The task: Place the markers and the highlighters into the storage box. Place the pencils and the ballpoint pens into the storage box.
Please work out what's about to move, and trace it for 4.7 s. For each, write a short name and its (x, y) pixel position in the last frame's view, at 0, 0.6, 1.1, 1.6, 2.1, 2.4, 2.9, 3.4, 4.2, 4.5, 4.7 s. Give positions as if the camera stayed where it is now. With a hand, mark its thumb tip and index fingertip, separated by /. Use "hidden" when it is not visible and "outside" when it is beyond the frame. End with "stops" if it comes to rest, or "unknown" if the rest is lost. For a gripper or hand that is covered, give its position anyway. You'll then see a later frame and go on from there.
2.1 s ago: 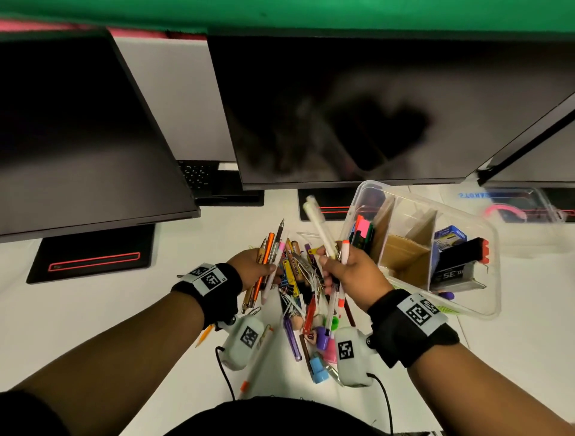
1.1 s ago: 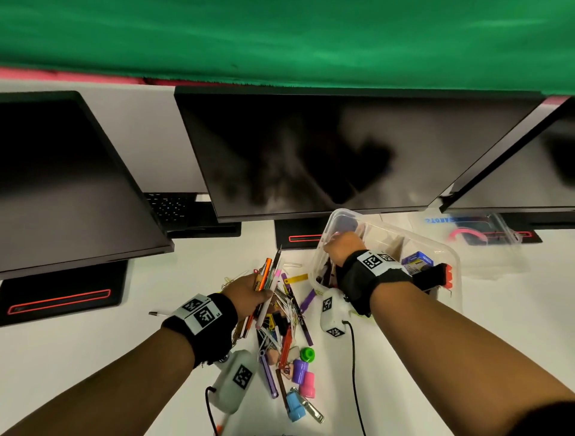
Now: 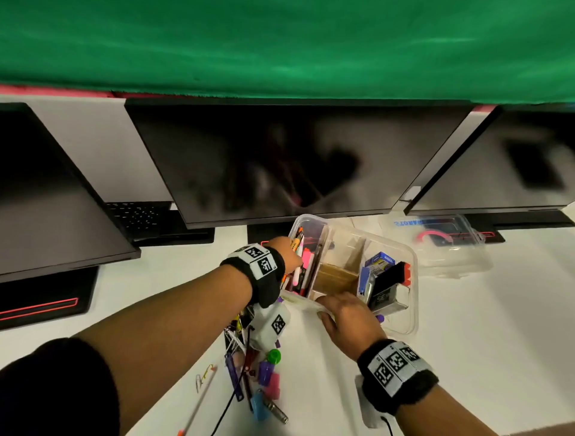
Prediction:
white pen with orange cap: (197, 403) (197, 403) (187, 421) hidden hidden hidden hidden hidden hidden hidden hidden
orange pencil: (113, 375) (113, 375) (113, 375) (120, 367) (124, 361) (137, 341) hidden hidden hidden hidden hidden
clear ballpoint pen: (119, 324) (119, 324) (119, 324) (119, 324) (140, 330) (149, 334) (150, 325) (175, 292) (206, 277) (205, 281) (200, 277)
purple and black marker: (261, 315) (261, 315) (261, 315) (235, 311) (236, 293) (207, 294) (221, 280) hidden hidden hidden hidden
pair of brown markers: hidden hidden (203, 303) (203, 303) (203, 303) (203, 303) (201, 297) (226, 294) (294, 255) (302, 247) (294, 257)
left hand: (300, 261)/(297, 265) (250, 271)/(261, 273) (209, 397)/(187, 377) (179, 353)/(178, 343) (163, 347)/(150, 318) (159, 340)/(154, 328) (157, 333)/(158, 324) (190, 303)/(185, 298) (208, 292)/(203, 289) (209, 298)/(201, 298) (211, 295)/(202, 298)
right hand: (317, 311)/(313, 305) (309, 311)/(308, 302) (276, 328)/(277, 321) (257, 338)/(261, 323) (256, 307)/(261, 308) (229, 300)/(232, 302) (227, 302)/(238, 297) (239, 313)/(251, 299) (282, 264)/(282, 265) (291, 255)/(289, 253) (294, 244)/(303, 240)

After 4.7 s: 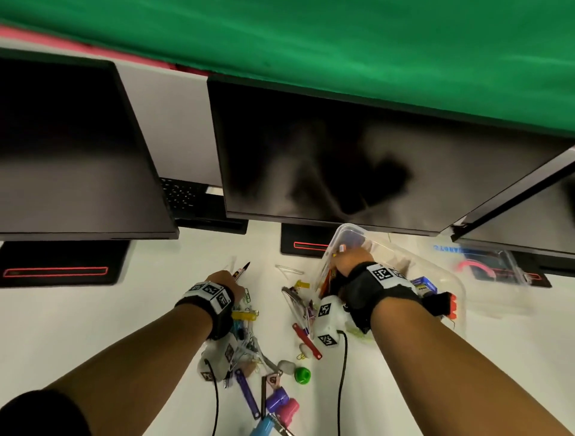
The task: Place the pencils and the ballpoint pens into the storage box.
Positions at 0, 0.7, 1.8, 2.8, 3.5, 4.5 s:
orange pencil: hidden hidden (270, 270) (338, 270) (325, 271) (325, 271)
clear ballpoint pen: (240, 272) (196, 246) (268, 250) (344, 263) hidden hidden
teal pen: hidden (220, 288) (274, 278) (347, 265) (331, 271) (331, 271)
black pen: hidden (226, 358) (226, 358) (226, 358) (226, 358) (238, 344)
left hand: (239, 290)/(229, 291) (203, 251)/(206, 257) (288, 259)/(288, 263) (329, 256)/(338, 251) (285, 295)/(305, 279) (228, 336)/(236, 330)
right hand: (337, 253)/(345, 250) (255, 302)/(254, 303) (281, 277)/(281, 289) (338, 297)/(336, 288) (312, 311)/(309, 295) (291, 328)/(289, 318)

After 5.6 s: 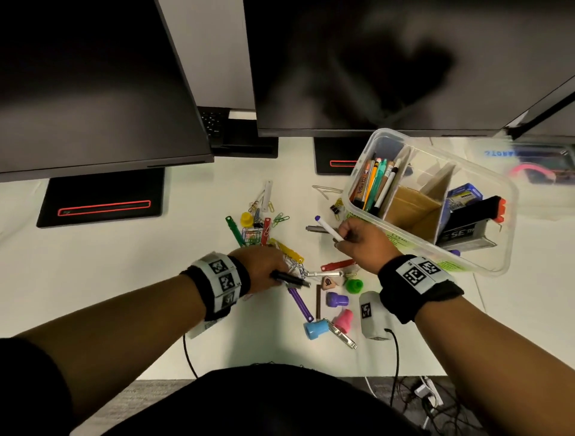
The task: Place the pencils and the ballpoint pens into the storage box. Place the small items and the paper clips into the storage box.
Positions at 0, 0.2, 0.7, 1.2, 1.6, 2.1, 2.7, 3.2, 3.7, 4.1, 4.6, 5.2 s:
black pen: (291, 280) (318, 311) (324, 292) (346, 175) (377, 182) (379, 186) stops
white pen with blue tip: (330, 229) (333, 230) (340, 246) (382, 179) (379, 178) stops
green stamp: (354, 286) (354, 286) (354, 286) (354, 286) (354, 286) (355, 287) (363, 307) (392, 263) (425, 212) (406, 229) stops
purple stamp: (337, 299) (337, 299) (337, 299) (337, 299) (337, 299) (337, 299) (338, 295) (360, 265) (385, 231) (408, 200) (389, 219) (389, 219)
pink stamp: (343, 321) (343, 321) (343, 321) (343, 321) (343, 321) (343, 321) (343, 321) (347, 298) (413, 209) hidden hidden hidden
blue stamp: (316, 329) (316, 329) (316, 329) (316, 329) (316, 329) (316, 329) (316, 329) (316, 328) (341, 291) (415, 202) (403, 212) (391, 222)
triangular pink eraser: (328, 283) (328, 283) (328, 283) (328, 283) (328, 283) (328, 283) (328, 283) (328, 283) (328, 283) (328, 283) (328, 283) (351, 266)
left hand: (284, 278)/(285, 277) (309, 298)/(321, 300) (309, 282)/(317, 277) (350, 191)/(353, 188) (384, 179)/(377, 175) (345, 253)/(352, 258) (337, 292)/(341, 284) (329, 312)/(328, 298) (355, 300)/(348, 285) (419, 206)/(423, 193) (347, 208)/(358, 210) (330, 288)/(343, 273)
right hand: (336, 245)/(339, 242) (336, 246)/(339, 241) (354, 261)/(351, 254) (388, 173)/(384, 174) (396, 218)/(388, 214) (355, 287)/(342, 275) (360, 310)/(347, 301) (345, 298)/(343, 290) (404, 215)/(413, 202) (418, 235)/(418, 229) (398, 232)/(395, 234) (351, 267)/(345, 263)

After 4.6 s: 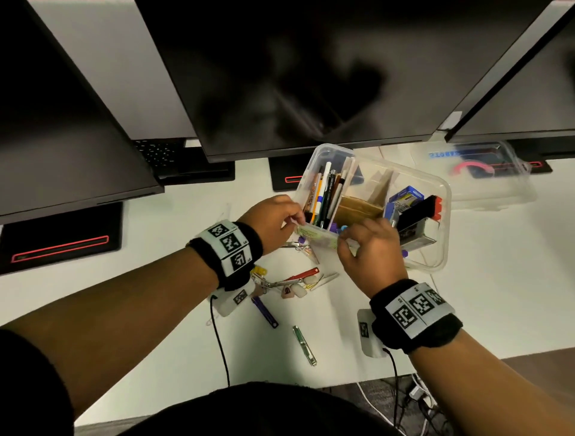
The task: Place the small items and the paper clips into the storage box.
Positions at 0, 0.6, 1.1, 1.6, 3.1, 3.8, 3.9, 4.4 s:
blue stamp: (351, 219) (343, 230) stops
yellow stamp: (206, 243) (206, 243) (206, 243) (206, 243) (208, 244) (210, 258) (210, 258) (222, 237)
small white eraser: (298, 290) (301, 289) (306, 263) (360, 219) hidden hidden hidden hidden
triangular pink eraser: (287, 292) (310, 276) (323, 261) hidden hidden hidden hidden hidden
left hand: (293, 222)/(304, 223) (292, 301)/(305, 284) (307, 267)/(315, 253) (356, 225)/(364, 210) (201, 249)/(214, 230) (205, 250)/(213, 246) (205, 251)/(213, 247) (220, 233)/(228, 226)
right hand: (341, 240)/(341, 242) (311, 278)/(306, 274) (320, 265)/(319, 260) (363, 229)/(358, 215) (285, 267)/(284, 260) (257, 269)/(263, 238) (263, 255)/(273, 221) (257, 248)/(258, 236)

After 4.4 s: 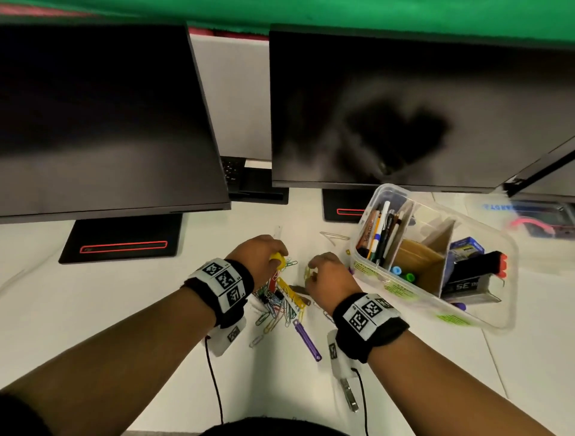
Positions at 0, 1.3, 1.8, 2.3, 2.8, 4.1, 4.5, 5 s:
yellow stamp: (278, 261) (424, 270) (427, 271) stops
yellow paper fastener: hidden hidden (355, 245) (356, 247) (356, 249) (351, 251) (327, 257) (338, 279)
red paper fastener: (373, 306) (373, 306) (373, 306) (364, 303) (318, 305) stops
purple paper fastener: hidden (356, 268) (327, 268) hidden hidden (310, 292) stops
clear storage box: (433, 257) (447, 254) (461, 259) stops
left hand: (279, 257)/(285, 251) (350, 287)/(354, 273) (333, 300)/(333, 279) (356, 257)/(366, 232) (334, 264)/(341, 244) (223, 285)/(241, 276) (242, 325)/(242, 311) (248, 302)/(256, 299)
right hand: (311, 277)/(311, 264) (425, 287)/(418, 280) (423, 291)/(428, 277) (379, 328)/(370, 301) (348, 309)/(335, 296) (316, 265)/(313, 245) (321, 285)/(304, 266) (336, 292)/(328, 284)

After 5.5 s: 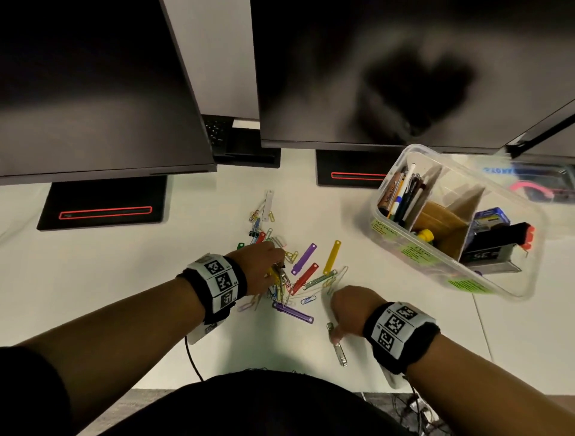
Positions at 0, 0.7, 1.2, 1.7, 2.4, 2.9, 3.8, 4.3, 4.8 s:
silver nail clipper: (337, 344) (337, 268) (343, 251) hidden hidden hidden hidden hidden hidden
yellow paper fastener: (332, 256) (332, 256) (333, 240) (329, 255) (329, 254) (326, 234) (306, 249) (302, 264) (293, 269)
bunch of large paper clips: hidden (277, 264) (282, 251) (274, 250) (271, 242) (270, 231) (277, 240) (280, 255) (266, 260)
left hand: (277, 272)/(283, 260) (264, 264)/(266, 263) (268, 246)/(274, 244) (258, 250)/(271, 240) (260, 249)/(271, 235) (261, 247)/(269, 239) (274, 250)/(279, 235) (271, 256)/(272, 236) (258, 263)/(255, 260)
right hand: (330, 337)/(341, 316) (338, 266)/(342, 264) (343, 253)/(341, 252) (340, 250)/(334, 247) (337, 254)/(337, 251) (331, 241)/(325, 234) (281, 239)/(282, 243) (272, 247)/(277, 256) (272, 253)/(270, 256)

